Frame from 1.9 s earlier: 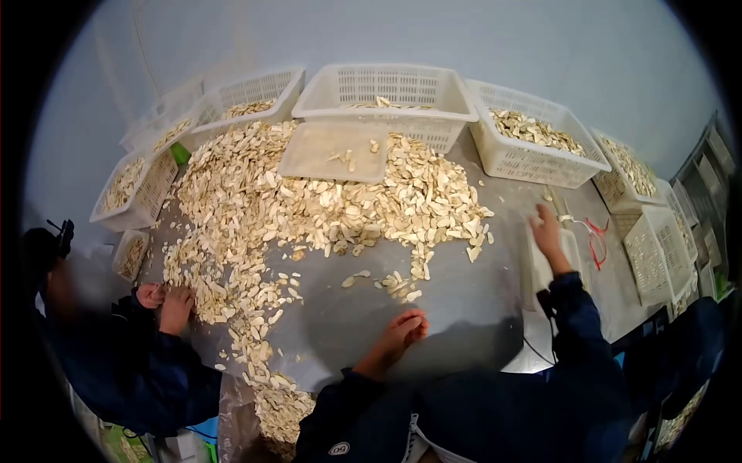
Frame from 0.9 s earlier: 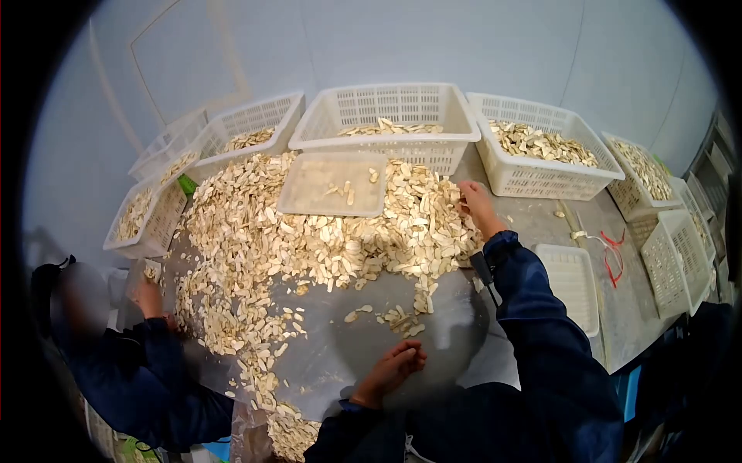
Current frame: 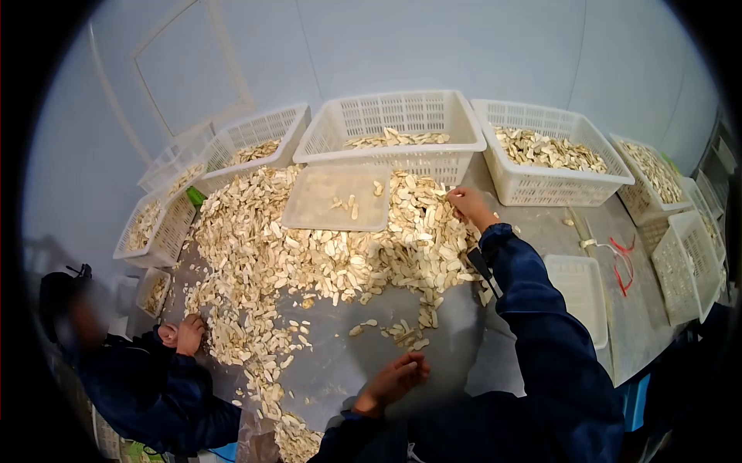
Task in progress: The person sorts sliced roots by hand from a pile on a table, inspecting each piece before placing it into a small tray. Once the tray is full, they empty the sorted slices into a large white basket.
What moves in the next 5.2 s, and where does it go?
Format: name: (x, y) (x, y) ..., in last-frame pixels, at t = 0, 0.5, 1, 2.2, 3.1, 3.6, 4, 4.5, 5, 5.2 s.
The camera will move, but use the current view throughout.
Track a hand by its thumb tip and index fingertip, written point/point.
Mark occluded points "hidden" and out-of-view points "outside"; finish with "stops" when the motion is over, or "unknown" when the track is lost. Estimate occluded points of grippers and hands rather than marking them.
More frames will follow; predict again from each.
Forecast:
right hand: (449, 196)/(449, 201) (449, 193)/(451, 200) (467, 192)/(466, 200) (452, 199)/(453, 203) (413, 237)/(413, 226) (417, 251)/(416, 252) (396, 270)/(394, 251) (373, 267)/(369, 244) (389, 303)/(392, 295) (407, 280)/(406, 274)

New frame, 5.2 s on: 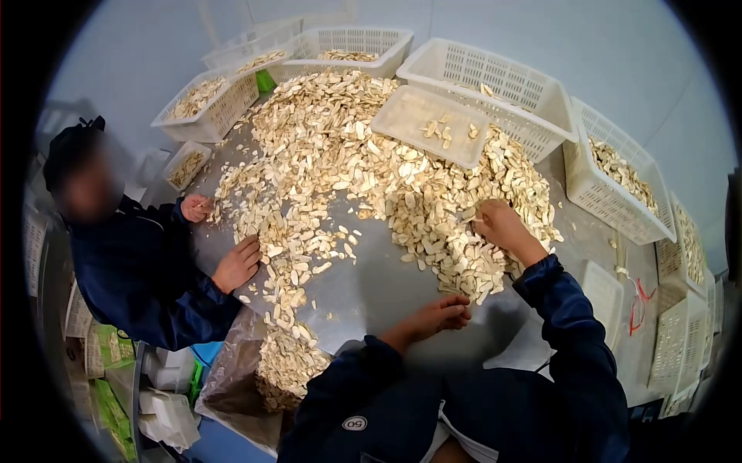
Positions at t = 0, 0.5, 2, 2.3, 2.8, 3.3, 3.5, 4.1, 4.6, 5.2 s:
left hand: (460, 308)/(468, 303) (460, 306)/(467, 301) (437, 293)/(442, 288) (431, 285)/(435, 281) (433, 286)/(437, 281) (430, 293)/(435, 279) (430, 288)/(433, 277) (409, 275)/(412, 269) (415, 277)/(417, 273) (418, 278)/(420, 274)
right hand: (481, 225)/(482, 219) (422, 225)/(417, 209) (446, 254)/(449, 251) (448, 264)/(456, 268) (444, 270)/(445, 268) (436, 250)/(435, 245) (435, 253)/(440, 254) (448, 267)/(450, 268) (435, 224)/(429, 219) (443, 237)/(435, 227)

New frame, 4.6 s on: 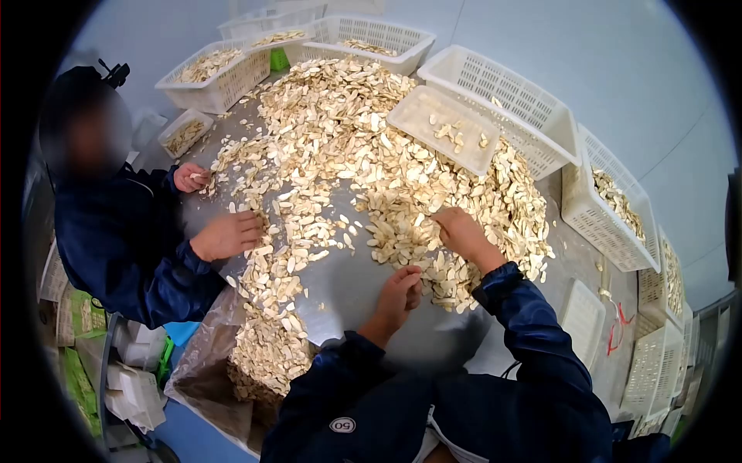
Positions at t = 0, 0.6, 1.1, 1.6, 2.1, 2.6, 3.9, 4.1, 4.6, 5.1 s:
handful of pale root slices: hidden hidden hidden (419, 275) (418, 283) (404, 283) (414, 289) stops
right hand: (440, 225)/(435, 219) (448, 238)/(441, 228) (457, 244)/(453, 240) (433, 280)/(434, 270) (439, 272)/(438, 275) (455, 270)/(456, 263) (463, 261)/(464, 248) (439, 275)/(441, 258) (440, 277)/(441, 263) (448, 270)/(446, 263)

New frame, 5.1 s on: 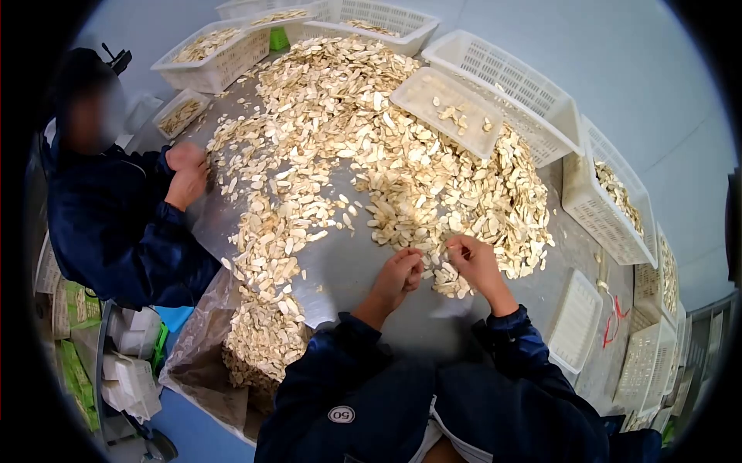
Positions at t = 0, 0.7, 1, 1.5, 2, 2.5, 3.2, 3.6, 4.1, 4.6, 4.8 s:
handful of pale root slices: (414, 270) (406, 286) (406, 287) (410, 282) hidden hidden hidden hidden hidden hidden hidden
left hand: (415, 255)/(421, 255) (415, 268)/(424, 269) (411, 261)/(420, 266) (417, 269)/(421, 270) (433, 290)/(431, 298) (431, 287)/(428, 296) (429, 284)/(428, 292) (430, 284)/(428, 292) (431, 283)/(430, 291) (414, 271)/(416, 276) (414, 292)/(416, 297)
right hand: (451, 253)/(449, 246) (434, 246)/(432, 248) (433, 240)/(428, 229) (440, 236)/(438, 224) (426, 252)/(429, 245) (424, 238)/(418, 232) (438, 235)/(433, 226) (424, 236)/(418, 224) (381, 244)/(384, 241) (393, 235)/(393, 239) (391, 237)/(393, 239)

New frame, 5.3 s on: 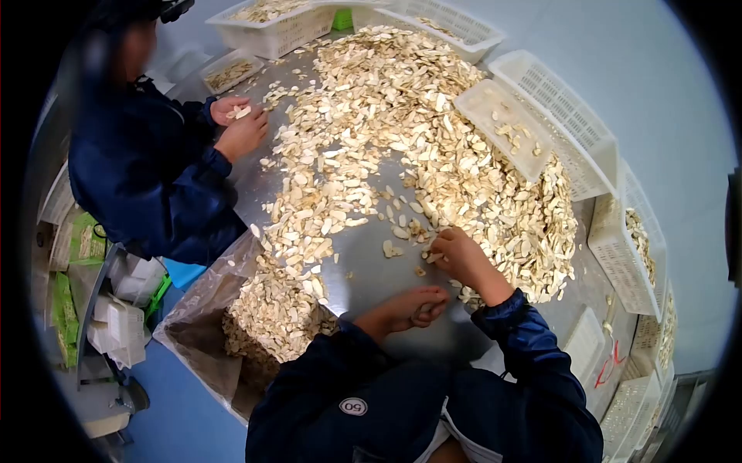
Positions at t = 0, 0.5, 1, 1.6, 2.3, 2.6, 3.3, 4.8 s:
handful of pale root slices: (425, 309) (418, 296) stops
left hand: (443, 294)/(446, 301) (420, 266)/(436, 278) (432, 280)/(439, 286) (432, 281)/(441, 284) (427, 273)/(438, 281) (426, 274)/(436, 280) (431, 278)/(437, 282) (432, 280)/(445, 275)
right hand: (439, 258)/(435, 250) (441, 256)/(440, 245) (403, 235)/(409, 232) (428, 220)/(431, 218) (420, 226)/(425, 223) (406, 243)/(405, 237) (389, 245)/(389, 235) (419, 237)/(412, 229)

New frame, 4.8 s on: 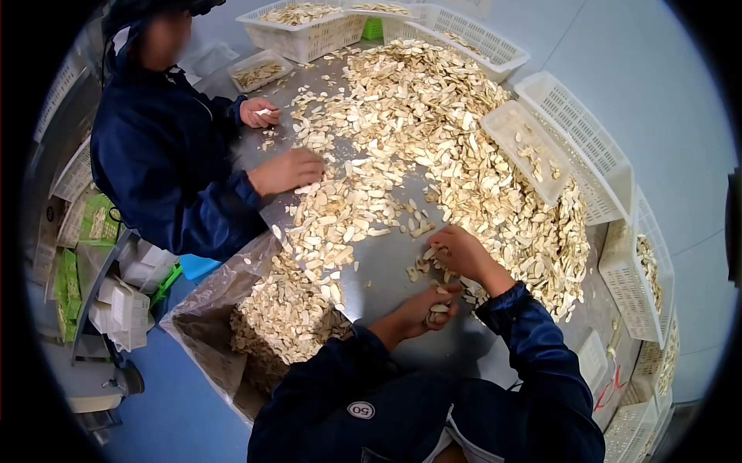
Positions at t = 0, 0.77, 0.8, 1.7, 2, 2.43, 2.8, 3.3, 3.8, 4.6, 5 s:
left hand: (448, 294)/(461, 291) (444, 285)/(460, 294) (444, 286)/(460, 294) (450, 302)/(458, 304) stops
right hand: (439, 252)/(433, 243) (449, 247)/(453, 247) (452, 247)/(456, 247) (448, 260)/(444, 249) (428, 258)/(423, 249) (429, 257)/(425, 248) (426, 267)/(425, 260) (456, 252)/(452, 243) (451, 272)/(453, 266) (448, 246)/(443, 237) (459, 250)/(458, 240)

